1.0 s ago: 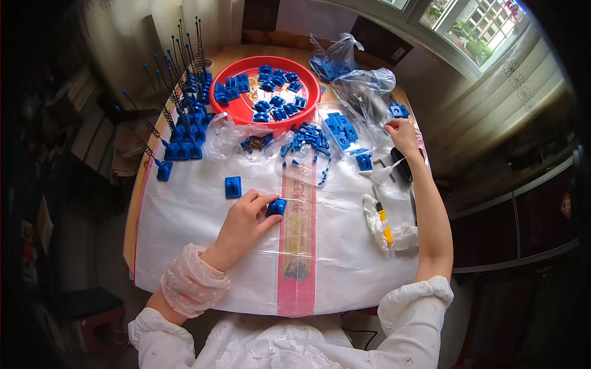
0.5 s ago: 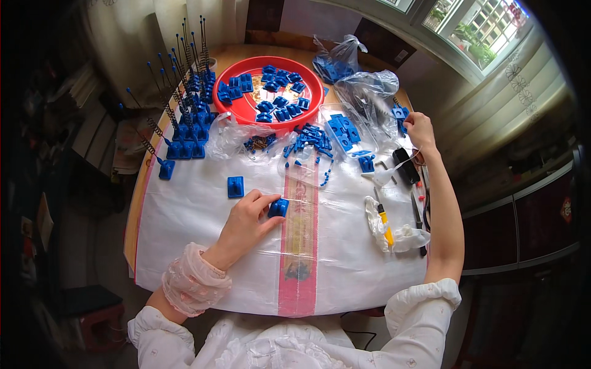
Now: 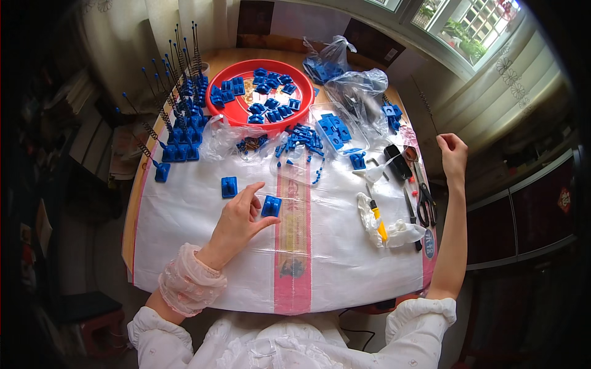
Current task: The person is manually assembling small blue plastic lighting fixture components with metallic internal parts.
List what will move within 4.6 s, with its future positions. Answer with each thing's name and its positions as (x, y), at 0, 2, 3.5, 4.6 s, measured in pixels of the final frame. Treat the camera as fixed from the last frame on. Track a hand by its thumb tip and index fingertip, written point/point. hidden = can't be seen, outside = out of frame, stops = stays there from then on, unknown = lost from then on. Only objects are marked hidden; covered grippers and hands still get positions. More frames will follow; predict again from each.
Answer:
black coiled spring rod: (431, 117) (289, 247) (244, 177) (245, 183)
white glue bottle: (373, 174) (373, 174) (392, 208) (375, 206)
left hand: (277, 222)/(264, 185) (285, 237)/(296, 224) (262, 181)/(258, 177) (264, 184)/(261, 184)
right hand: (440, 135)/(439, 136) (279, 294)/(275, 295) (396, 204)/(390, 204) (378, 204)/(373, 207)

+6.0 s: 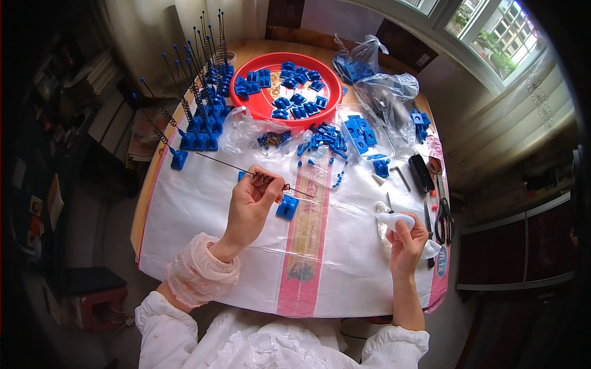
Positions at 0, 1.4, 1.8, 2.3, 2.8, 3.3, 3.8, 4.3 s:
right hand: (398, 220)/(397, 217) (398, 222)/(399, 215) (399, 222)/(398, 216) (398, 221)/(397, 216) (399, 220)/(398, 216) (407, 217)/(399, 215) (419, 216)/(410, 215) (397, 220)/(394, 218)

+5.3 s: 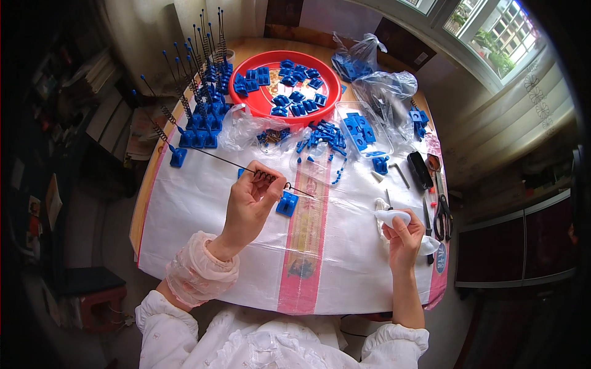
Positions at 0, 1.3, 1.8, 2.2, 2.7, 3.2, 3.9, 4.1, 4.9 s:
black coiled spring rod: (264, 176) (308, 191) (339, 169) (361, 175) (380, 181) (389, 182) (387, 181) (397, 181) (377, 218)
white glue bottle: (395, 218) (409, 179) (401, 181) stops
left hand: (283, 180)/(278, 180) (320, 206)/(311, 197) (344, 184)/(334, 174) (364, 193)/(350, 177) (338, 162)/(338, 159) (338, 165)/(339, 168) (328, 162)/(333, 163) (345, 164)/(347, 160) (318, 229)/(326, 230)
right hand: (396, 216)/(393, 215) (400, 180)/(408, 172) (403, 187)/(415, 176) (352, 197)/(350, 189) (367, 195)/(368, 191) (372, 199)/(373, 194) (370, 198)/(372, 193) (377, 198)/(379, 192) (352, 228)/(357, 220)

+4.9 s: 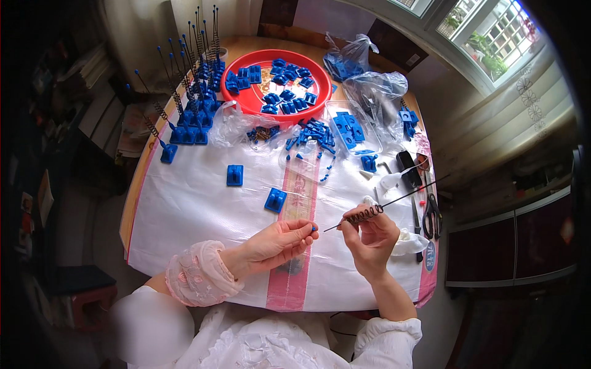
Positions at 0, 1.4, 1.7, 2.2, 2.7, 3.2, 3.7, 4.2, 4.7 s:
black coiled spring rod: (366, 214) (350, 220) (350, 220) (349, 220) (348, 221) (350, 222) (348, 223) stops
right hand: (340, 224)/(345, 216) (329, 228)/(333, 223) (328, 229)/(333, 223) (328, 230)/(332, 224) (328, 231)/(331, 224) (328, 232)/(332, 224) (327, 233)/(331, 226) stops

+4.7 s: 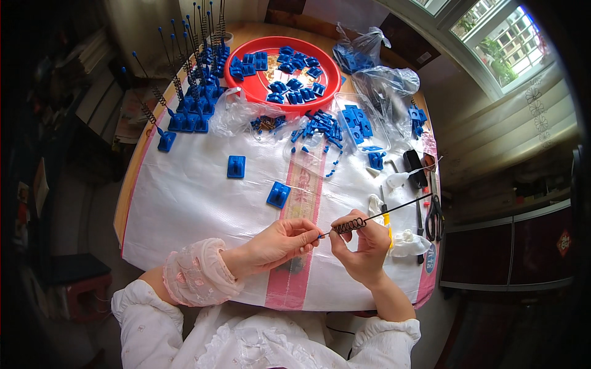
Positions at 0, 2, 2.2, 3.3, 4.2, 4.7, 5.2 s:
black coiled spring rod: (350, 225) (344, 229) (340, 222) (331, 215) stops
small blue plastic tip: (320, 237) (320, 230) (322, 224) (314, 220) stops
left hand: (315, 232)/(321, 235) (311, 225)/(323, 227) (303, 219)/(320, 223) (298, 215)/(314, 222) stops
right hand: (329, 234)/(334, 229) (326, 233)/(331, 226) (327, 225)/(331, 220) (321, 223)/(322, 216) stops

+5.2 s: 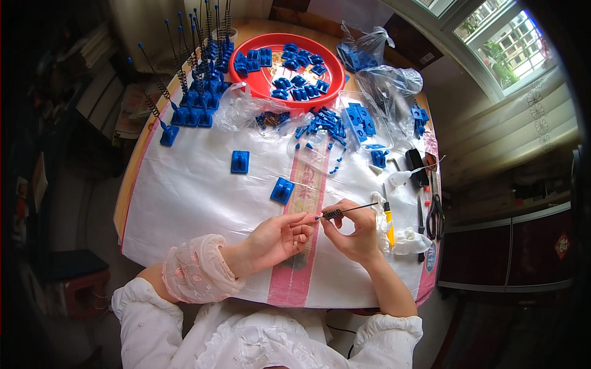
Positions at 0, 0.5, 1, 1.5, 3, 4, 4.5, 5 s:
black coiled spring rod: (333, 213) (334, 213) (334, 213) (334, 213) (344, 202) (346, 199) stops
crumpled white tissue: (380, 218) (380, 218) (380, 218) (380, 218) (380, 218) (354, 222) (344, 225) (343, 223)
left hand: (301, 212)/(317, 220) (302, 212)/(317, 219) (302, 212)/(317, 219) (302, 212)/(318, 220) (353, 206)/(363, 197) (354, 200)/(363, 194) stops
right hand: (324, 221)/(324, 212) (324, 220)/(324, 212) (324, 220)/(324, 213) (325, 219)/(325, 211) (322, 216)/(330, 210) (339, 214)/(341, 209) (324, 219)/(327, 209) (323, 217)/(325, 206)

